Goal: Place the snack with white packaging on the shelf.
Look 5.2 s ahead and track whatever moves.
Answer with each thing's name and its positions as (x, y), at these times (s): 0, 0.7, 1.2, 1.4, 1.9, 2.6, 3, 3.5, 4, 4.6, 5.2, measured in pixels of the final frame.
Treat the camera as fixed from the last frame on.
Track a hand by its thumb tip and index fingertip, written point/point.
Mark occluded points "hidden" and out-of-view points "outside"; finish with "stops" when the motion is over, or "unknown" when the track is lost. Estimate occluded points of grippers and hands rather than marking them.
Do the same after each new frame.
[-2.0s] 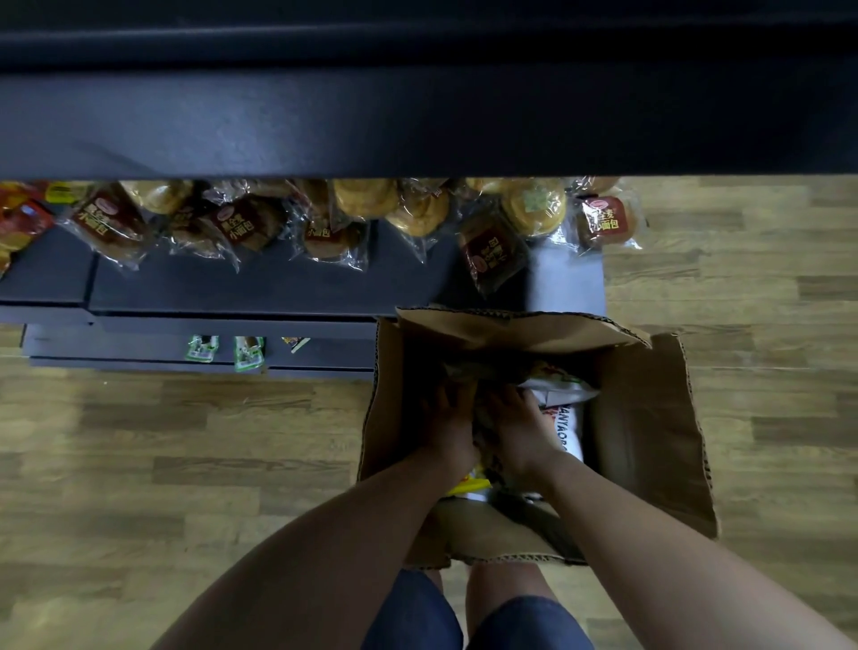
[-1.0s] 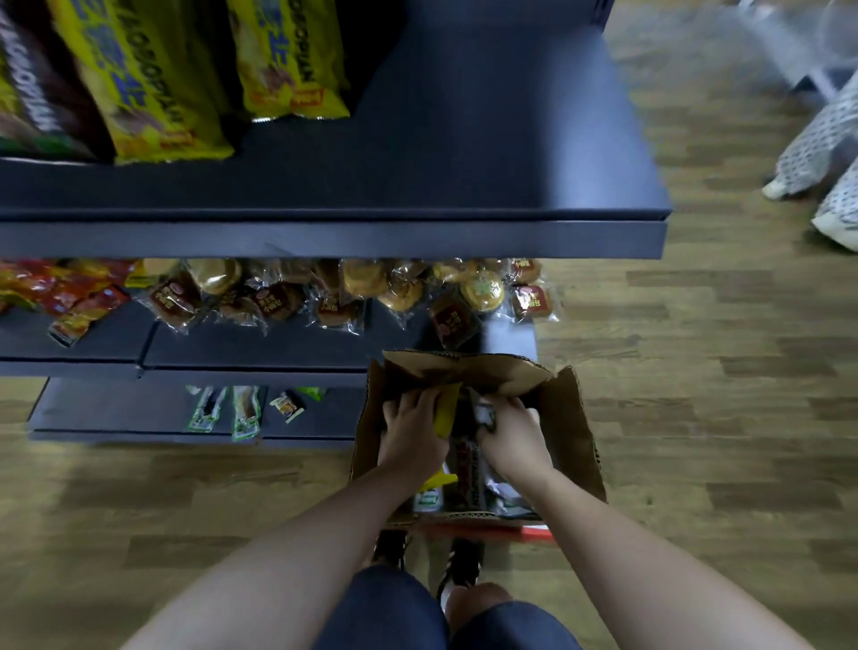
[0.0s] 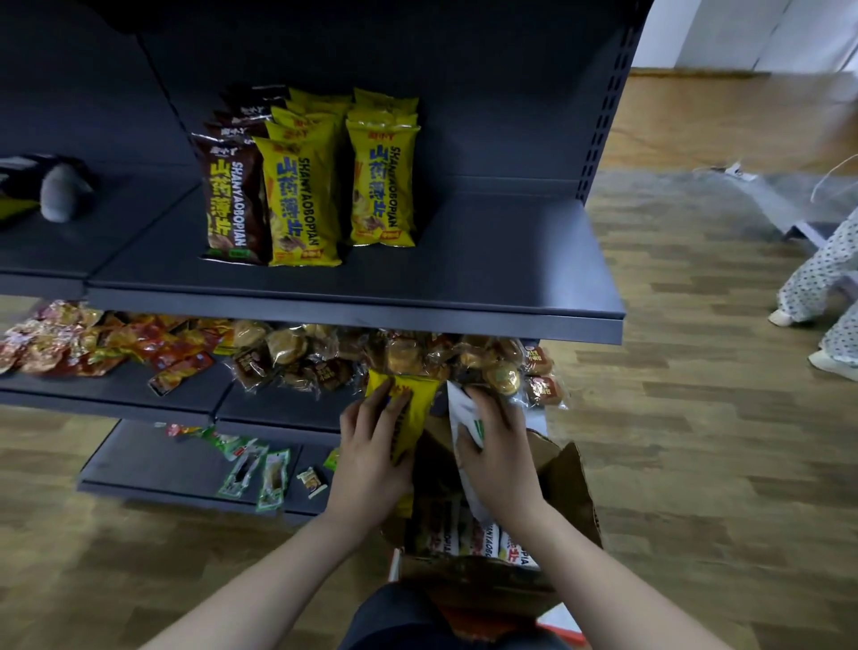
yellow yam chip bag: (398, 436) (357, 290) (365, 211) (371, 188) (373, 204) stops
white yam chip bag: (472, 445) (464, 288) (456, 207) (458, 200) (447, 196) (447, 171) (461, 201) (474, 170) (457, 147) (447, 145) (446, 146)
left hand: (416, 450)/(404, 392) (381, 298)/(353, 234) (388, 217)/(371, 159) (388, 199)/(374, 140) (406, 213)/(379, 153) (459, 166)/(448, 146) (452, 178)/(457, 172) (460, 183)/(452, 165) (454, 184)/(454, 172) (453, 180)/(449, 175) (396, 205)/(418, 154)
right hand: (461, 425)/(464, 385) (463, 260)/(470, 217) (458, 184)/(464, 140) (459, 179)/(466, 137) (449, 178)/(456, 136) (444, 168)/(453, 130) (443, 197)/(499, 147) (455, 212)/(465, 196) (452, 188)/(465, 175) (462, 193)/(466, 187) (406, 213)/(418, 195)

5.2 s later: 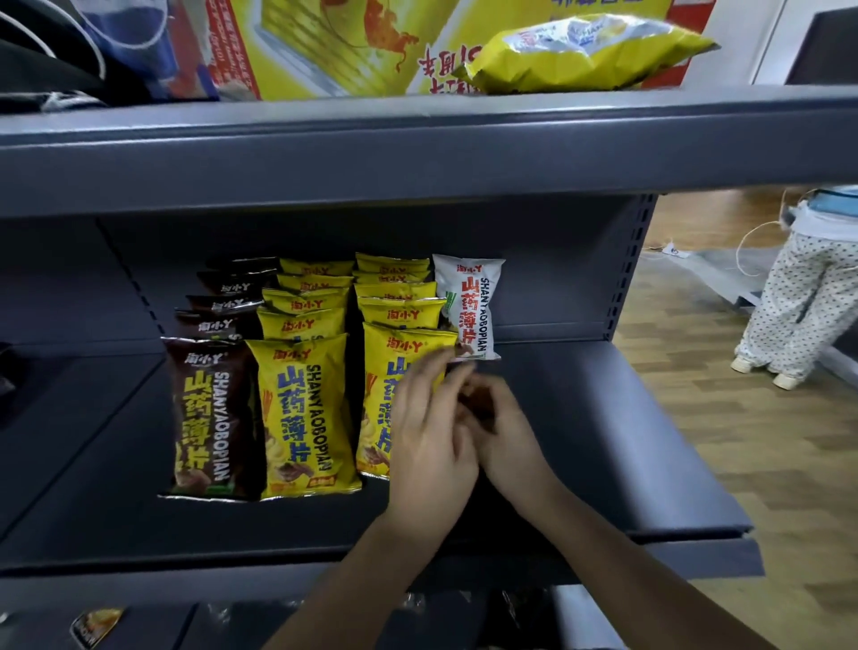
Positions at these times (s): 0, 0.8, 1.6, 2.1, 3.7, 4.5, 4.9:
left hand: (445, 423)/(468, 358) (410, 420)/(354, 368) (418, 457)/(421, 385) (505, 585)/(537, 540) outside outside outside
right hand: (445, 412)/(455, 383) (399, 426)/(414, 367) (449, 449)/(434, 429) (568, 524)/(543, 493) outside outside outside

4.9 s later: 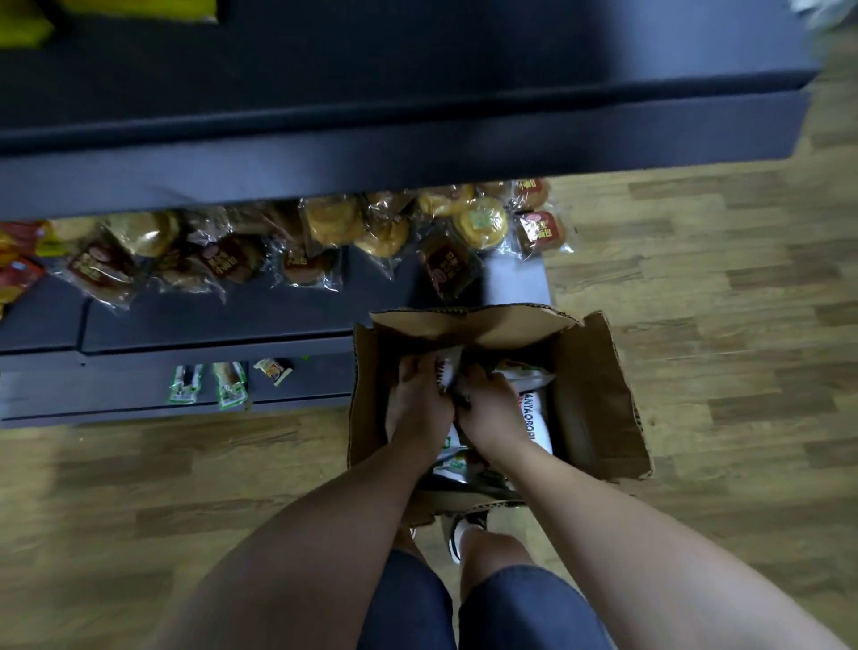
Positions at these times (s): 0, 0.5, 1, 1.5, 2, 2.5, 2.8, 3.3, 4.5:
white yam chip bag: (436, 399) (418, 384) (372, 374) (271, 316) outside outside outside outside outside
white yam chip bag: (477, 426) (481, 416) (471, 432) (459, 528) hidden hidden outside outside outside
left hand: (441, 378)/(433, 348) (426, 379)/(418, 322) (377, 377)/(364, 307) (307, 333)/(253, 198) unknown
right hand: (455, 397)/(454, 383) (473, 373)/(480, 323) (462, 378)/(496, 304) (460, 308)/(573, 196) outside unknown

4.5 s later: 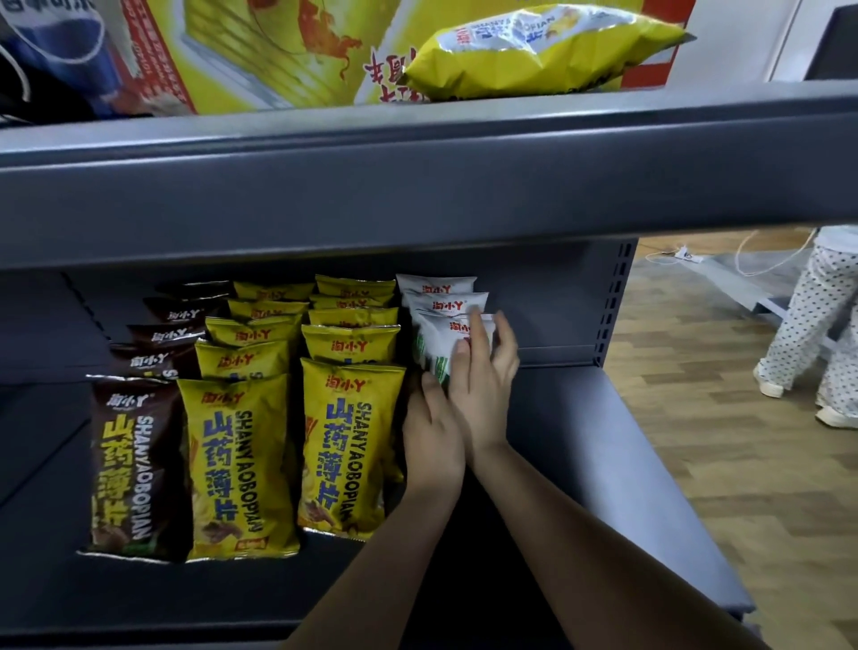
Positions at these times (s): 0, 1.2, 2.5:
white yam chip bag: (453, 359) (444, 365) (443, 436)
left hand: (425, 391)/(422, 375) (468, 416)/(415, 366) (446, 619)/(476, 546)
right hand: (459, 342)/(473, 305) (434, 385)/(448, 340) (542, 593)/(529, 553)

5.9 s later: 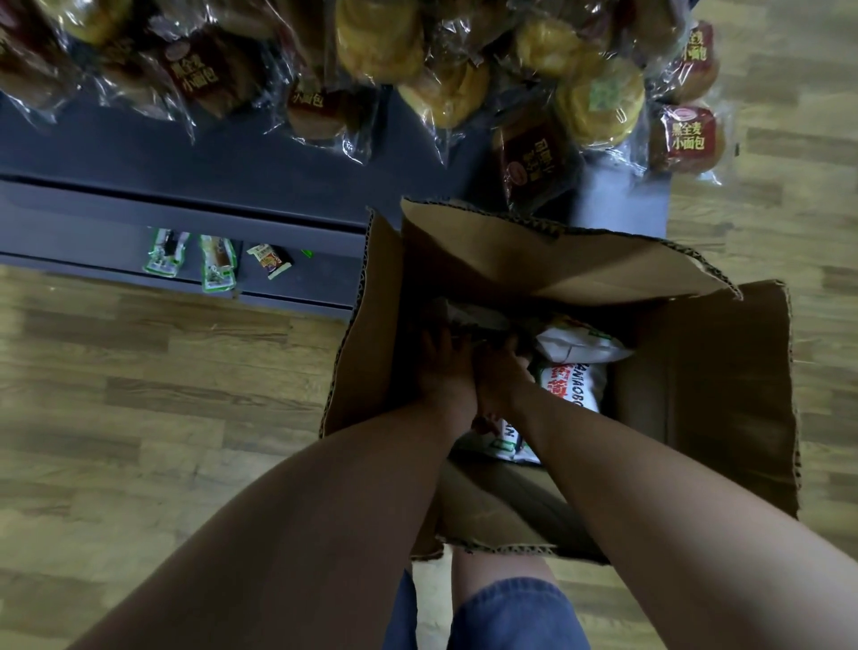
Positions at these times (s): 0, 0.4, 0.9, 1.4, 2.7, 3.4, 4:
white yam chip bag: (504, 409) (502, 401) (512, 408) (543, 411) hidden hidden hidden
left hand: (467, 384)/(465, 329) (467, 355)/(465, 323) (467, 355)/(467, 315) (484, 350)/(491, 287) unknown
right hand: (481, 369)/(495, 342) (461, 392)/(484, 338) (470, 372)/(471, 346) (504, 349)/(499, 325) unknown

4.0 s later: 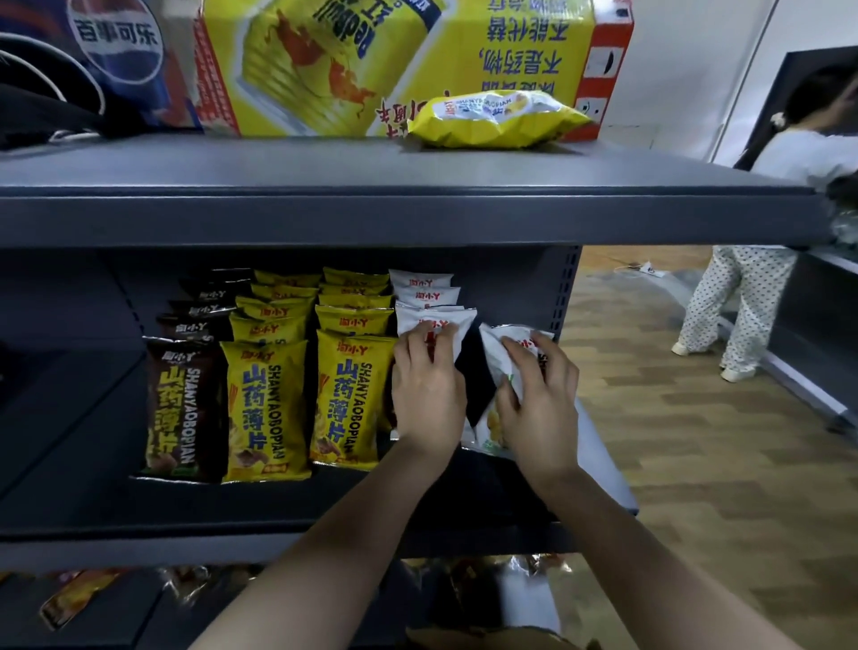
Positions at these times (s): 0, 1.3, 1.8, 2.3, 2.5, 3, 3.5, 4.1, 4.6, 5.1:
white yam chip bag: (434, 365) (431, 327) stops
white yam chip bag: (511, 389) (456, 389) (443, 398) (435, 388) (435, 390) (434, 393) (431, 396) (424, 390) (426, 396) (434, 402)
left hand: (441, 376)/(449, 336) (419, 359)/(416, 345) (438, 372)/(420, 349) (436, 379)/(411, 348) (419, 372)/(401, 355) (420, 375)/(406, 366) (372, 430)/(371, 381) (353, 450)/(331, 376) (353, 454)/(333, 397) (386, 511)/(381, 487)
right hand: (507, 383)/(503, 340) (441, 378)/(452, 350) (446, 370)/(481, 351) (454, 357)/(460, 352) (428, 372)/(450, 350) (423, 430)/(436, 381) (413, 425)/(440, 380) (401, 445)/(440, 377) (409, 446)/(429, 402) (467, 480)/(463, 454)

